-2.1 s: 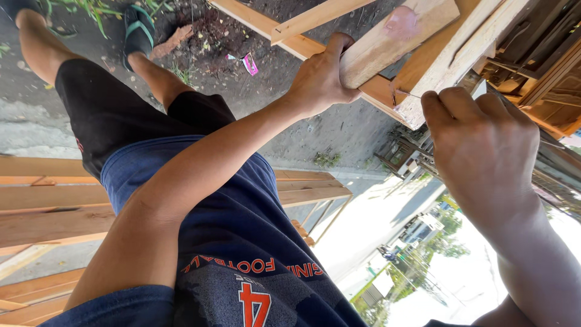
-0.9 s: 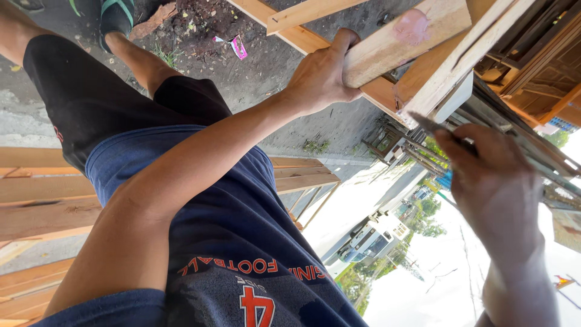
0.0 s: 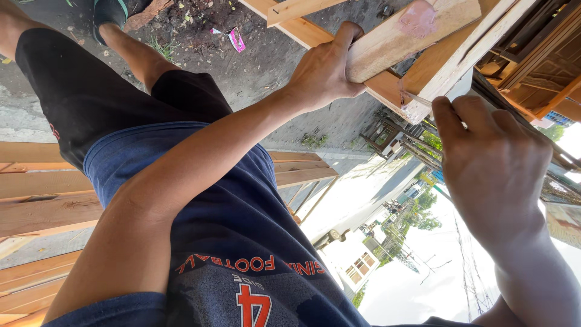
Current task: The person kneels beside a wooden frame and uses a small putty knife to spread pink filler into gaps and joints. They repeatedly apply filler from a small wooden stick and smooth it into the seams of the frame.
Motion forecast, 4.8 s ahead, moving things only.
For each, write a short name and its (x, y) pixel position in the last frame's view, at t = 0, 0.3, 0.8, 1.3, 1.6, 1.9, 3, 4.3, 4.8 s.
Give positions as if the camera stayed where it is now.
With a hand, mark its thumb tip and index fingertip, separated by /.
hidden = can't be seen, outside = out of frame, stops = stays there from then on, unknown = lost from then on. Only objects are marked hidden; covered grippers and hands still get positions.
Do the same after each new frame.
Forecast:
flat wooden stick with pink filler: (392, 42) (392, 43) (391, 43) (385, 47) (385, 46) (384, 46) (385, 47) (326, 66) (345, 139)
small putty knife with dark handle: (429, 104) (431, 118) (426, 112) (422, 121) (423, 120) (424, 121) (422, 124) (350, 115) (367, 174)
left hand: (363, 88)/(358, 38) (362, 88)/(356, 39) (361, 88)/(356, 39) (359, 89)/(355, 40) (357, 88)/(352, 40) (358, 88)/(354, 38) (359, 89)/(355, 38) (301, 106)/(299, 56) (321, 164)/(334, 135)
right hand: (454, 112)/(446, 107) (438, 131)/(439, 128) (442, 123)/(440, 123) (433, 136)/(428, 129) (423, 128)/(427, 125) (431, 132)/(426, 122) (431, 139)/(429, 131) (334, 134)/(355, 122) (349, 185)/(374, 182)

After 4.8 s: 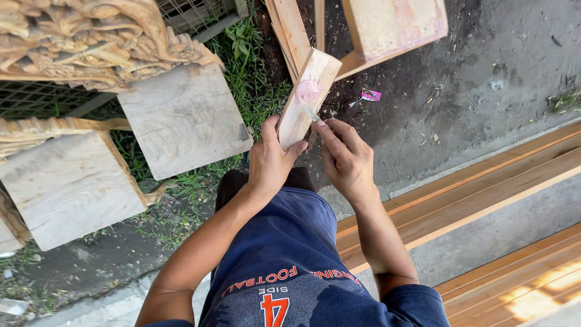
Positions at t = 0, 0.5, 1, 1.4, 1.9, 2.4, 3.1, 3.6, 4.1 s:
flat wooden stick with pink filler: (302, 107) (347, 95) outside outside (336, 4) (336, 3) (330, 7) stops
small putty knife with dark handle: (316, 119) (400, 142) (348, 131) (314, 83) (321, 67) (325, 69) (324, 72) (323, 74) (322, 68)
left hand: (305, 142)/(279, 116) (350, 140)/(320, 105) (366, 21)/outside (335, 21)/outside (328, 24)/outside (327, 22)/outside (331, 26)/outside (329, 26)/outside (326, 23)/outside
right hand: (326, 140)/(319, 120) (401, 156)/(406, 145) (342, 137)/(353, 131) (307, 90)/(316, 86) (313, 69)/(321, 67) (320, 71)/(325, 71) (316, 75)/(324, 77) (315, 74)/(322, 75) (314, 68)/(323, 67)

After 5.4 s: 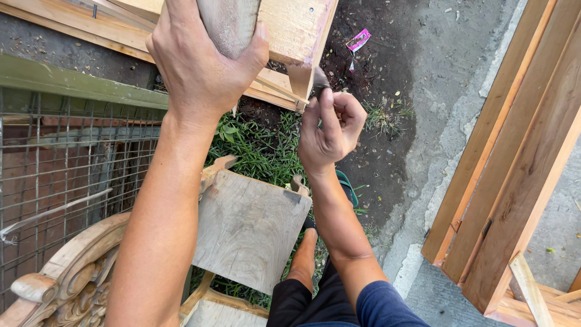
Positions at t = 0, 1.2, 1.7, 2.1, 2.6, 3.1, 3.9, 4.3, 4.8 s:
flat wooden stick with pink filler: (228, 13) (233, 23) (234, 28) (237, 18) (233, 4) outside outside outside outside
small putty knife with dark handle: (321, 86) (305, 82) (299, 81) (305, 88) (299, 97) (329, 71) (370, 33) (365, 54) (364, 68)
left hand: (260, 30)/outside (260, 29)/outside (262, 29)/outside (262, 31)/outside (258, 30)/outside (260, 25)/outside (260, 11)/outside (256, 4)/outside (278, 16)/outside
right hand: (314, 97)/(326, 88) (304, 95)/(309, 89) (302, 94)/(303, 81) (305, 103)/(304, 85) (306, 117)/(305, 103) (333, 90)/(330, 77) (377, 48)/(357, 35) (376, 63)/(373, 47) (358, 82)/(361, 59)

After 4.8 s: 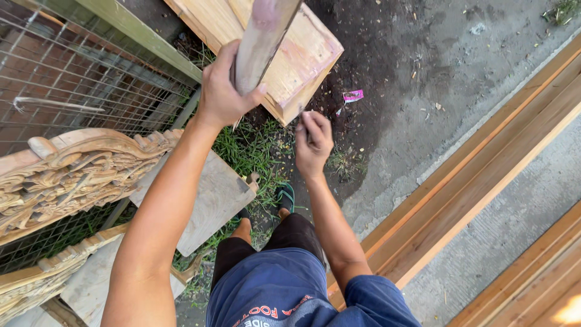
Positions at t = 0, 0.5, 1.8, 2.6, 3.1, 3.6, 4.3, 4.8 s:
flat wooden stick with pink filler: (259, 47) (182, 164) (145, 269) (138, 270) (138, 265) (270, 218) (458, 111) (452, 17)
small putty knife with dark handle: (303, 122) (305, 103) (338, 175) (321, 276) (324, 278) (396, 245) (493, 124) outside
left hand: (263, 85)/(241, 42) (204, 187)/(178, 163) (167, 281)/(145, 273) (151, 281)/(139, 273) (151, 276)/(140, 266) (280, 238)/(260, 216) (468, 127)/(460, 114) (471, 34)/(447, 27)
right hand: (299, 127)/(302, 117) (313, 112)/(305, 96) (333, 182)/(336, 177) (315, 281)/(324, 272) (318, 279)/(329, 272) (393, 246)/(393, 240) (496, 121)/(496, 117) outside

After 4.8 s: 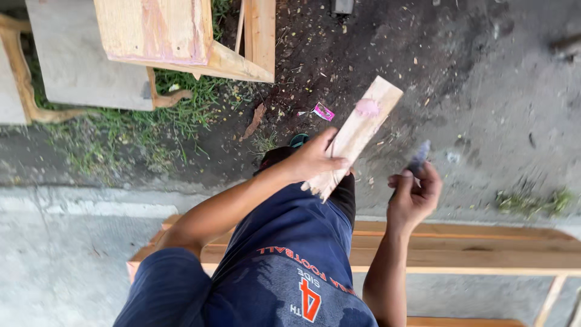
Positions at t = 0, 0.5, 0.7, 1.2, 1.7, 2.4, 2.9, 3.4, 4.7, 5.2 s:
flat wooden stick with pink filler: (355, 135) (338, 85) (339, 92) (319, 102) (282, 122) (261, 114) (260, 113) (258, 110) stops
small putty knife with dark handle: (414, 166) (391, 70) (384, 65) (336, 93) (282, 37) (241, 52) (239, 56) (238, 57) (232, 52) (237, 57)
left hand: (349, 162)/(349, 139) (354, 116)/(334, 97) (359, 118)/(336, 102) (334, 127)/(314, 114) (296, 118)/(286, 124) (269, 110)/(261, 114) (268, 110)/(261, 114) (267, 108)/(260, 112) stops
right hand: (408, 172)/(418, 165) (409, 80)/(401, 68) (402, 71)/(390, 60) (354, 89)/(339, 87) (288, 34)/(283, 32) (245, 51)/(245, 56) (247, 53)/(244, 58) (246, 51)/(241, 55) (237, 47)/(236, 56) (241, 48)/(239, 57)

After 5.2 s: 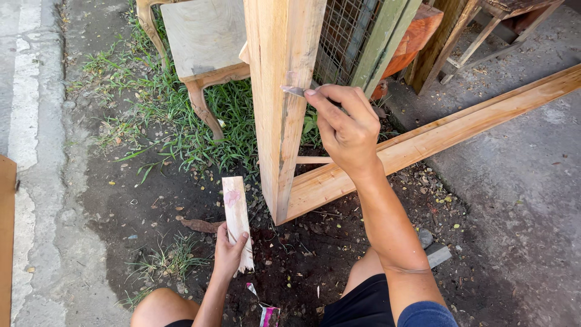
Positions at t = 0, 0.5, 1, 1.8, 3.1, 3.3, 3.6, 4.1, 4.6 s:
flat wooden stick with pink filler: (237, 220) (209, 181) (241, 106) (246, 118) stops
small putty knife with dark handle: (307, 94) (326, 101) (368, 21) outside outside outside (340, 20) (340, 27) (347, 23)
left hand: (245, 233)/(235, 223) (238, 200)/(217, 188) (268, 128)/(253, 101) (274, 142)/(261, 114) stops
right hand: (323, 103)/(310, 88) (335, 109)/(330, 96) (378, 44)/(382, 23) outside (371, 4)/outside (371, 4)/outside (356, 47)/(346, 19) (350, 53)/(344, 25) (354, 55)/(346, 24)

